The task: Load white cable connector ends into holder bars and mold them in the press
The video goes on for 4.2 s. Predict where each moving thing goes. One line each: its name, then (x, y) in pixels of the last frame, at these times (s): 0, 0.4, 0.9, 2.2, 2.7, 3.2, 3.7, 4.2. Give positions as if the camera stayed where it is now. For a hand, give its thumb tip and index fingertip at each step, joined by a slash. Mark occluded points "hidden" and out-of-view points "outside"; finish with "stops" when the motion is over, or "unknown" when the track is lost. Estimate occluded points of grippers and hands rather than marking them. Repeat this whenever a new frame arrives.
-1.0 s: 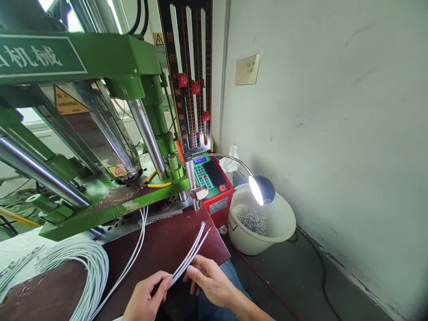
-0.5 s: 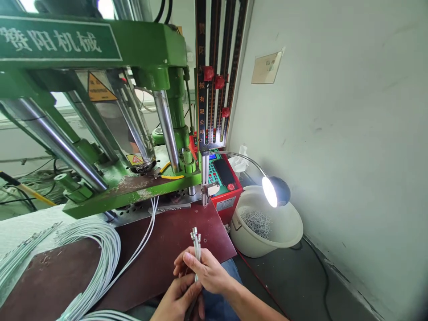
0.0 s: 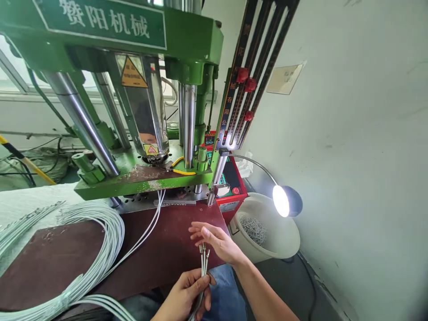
bunch of white cables with metal connectors: (203, 272) (190, 275) (186, 282) (194, 285) (193, 287) (197, 284) (197, 288) (195, 289)
metal holder bar: (171, 202) (176, 202) (190, 219) (200, 238) (195, 238) (195, 236) (197, 236) (192, 239)
left hand: (213, 275)/(218, 289) (191, 254)/(196, 254) (191, 256)/(194, 251) (210, 258)/(205, 272) (210, 260)/(201, 274) (210, 257)/(206, 269) (204, 254)/(199, 269) (205, 252)/(199, 268)
right hand: (202, 235)/(188, 230) (174, 210)/(174, 205) (189, 221)/(191, 224) (203, 241)/(193, 228) (200, 244)/(189, 232) (201, 242)/(190, 230) (204, 243)/(193, 233) (200, 245)/(189, 232)

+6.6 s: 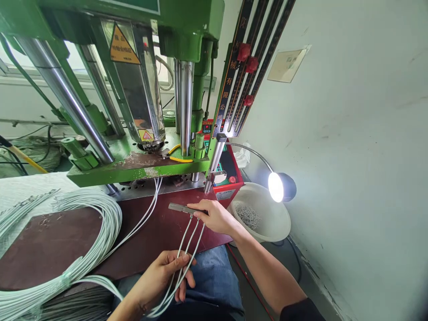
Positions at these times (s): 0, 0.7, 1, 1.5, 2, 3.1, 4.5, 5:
bunch of white cables with metal connectors: (186, 251) (189, 246) (189, 243) (191, 231) stops
bunch of white cables with molded ends: (151, 208) (151, 208) (151, 208) (153, 203) (154, 203) (153, 204) (156, 199) (155, 195)
left hand: (195, 258)/(198, 270) (190, 258)/(188, 271) (186, 261)/(186, 269) (153, 189)/(151, 187) (164, 180)/(159, 182) (163, 179)/(159, 183) (161, 177)/(165, 177) (161, 175)/(165, 175)
right hand: (196, 214)/(187, 206) (188, 213)/(184, 211) (188, 211)/(184, 210) (200, 193)/(196, 196) (200, 191)/(198, 199) (200, 191)/(198, 199) (180, 181)/(179, 184) unknown

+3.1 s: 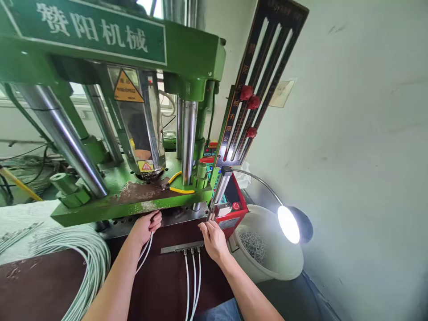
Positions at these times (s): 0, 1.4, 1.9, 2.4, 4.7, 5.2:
bunch of white cables with molded ends: (148, 243) (152, 235) (151, 230) (152, 235) (167, 302) (174, 310)
metal holder bar: hidden hidden hidden (157, 198) (159, 225) (159, 225)
left hand: (161, 210)/(157, 216) (159, 209)/(163, 208) (159, 207)/(164, 206) (157, 229)/(162, 225) unknown
right hand: (202, 225)/(200, 234) (181, 214)/(179, 216) unknown

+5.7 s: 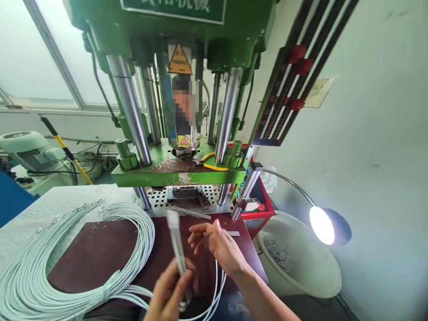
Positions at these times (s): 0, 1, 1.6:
left hand: (188, 271)/(192, 274) (129, 236)/(131, 243) (195, 245)/(197, 250)
right hand: (209, 225)/(191, 238) (171, 194)/(172, 189) (271, 235)/(268, 229)

